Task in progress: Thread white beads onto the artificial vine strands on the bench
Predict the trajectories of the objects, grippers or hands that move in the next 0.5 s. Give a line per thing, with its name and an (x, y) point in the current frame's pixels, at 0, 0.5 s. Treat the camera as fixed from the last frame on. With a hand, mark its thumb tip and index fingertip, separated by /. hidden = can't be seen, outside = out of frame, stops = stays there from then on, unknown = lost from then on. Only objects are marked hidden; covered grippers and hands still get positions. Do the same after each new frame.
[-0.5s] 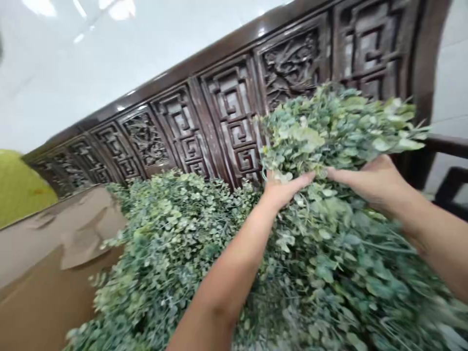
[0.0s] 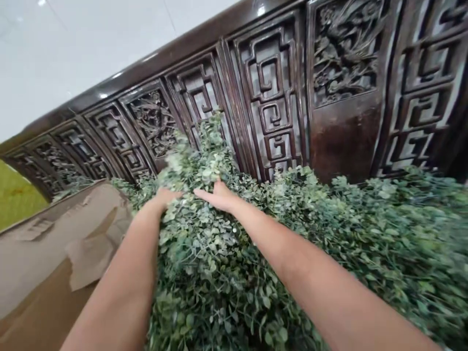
large bunch of artificial vines: (196, 166) (179, 177)
right hand: (189, 193)/(206, 175) (181, 200)/(190, 179)

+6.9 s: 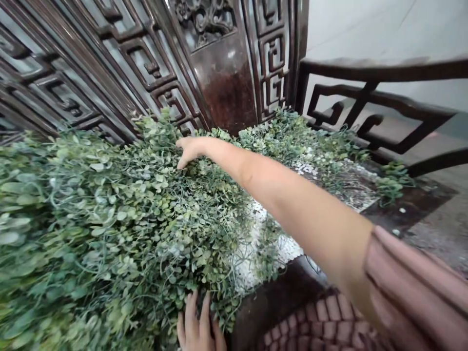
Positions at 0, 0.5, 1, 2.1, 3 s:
artificial vine sprig: hidden hidden (278, 172) (210, 127) hidden
left hand: (210, 315)/(209, 292) (238, 270)/(230, 251) (190, 264)/(184, 241) (172, 251)/(175, 240) (189, 302)/(184, 275)
right hand: (182, 165)/(175, 150) (288, 245)/(271, 214) (275, 187)/(273, 175) (222, 159)/(220, 131) (229, 222)/(233, 179)

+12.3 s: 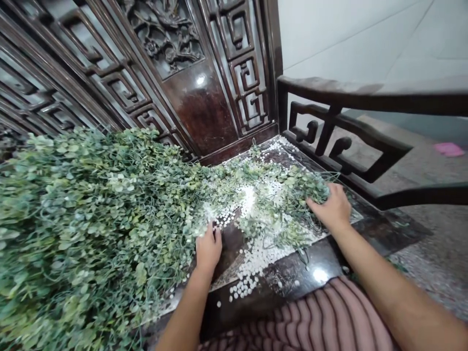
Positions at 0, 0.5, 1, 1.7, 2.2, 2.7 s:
handful of artificial vine strands: (306, 188) (309, 190) (313, 190) (318, 186) hidden hidden
left hand: (218, 230)/(213, 220) (211, 191)/(207, 192) (227, 179)/(232, 180) (251, 182)/(255, 175) (101, 173)/(121, 169) (91, 247)/(110, 232)

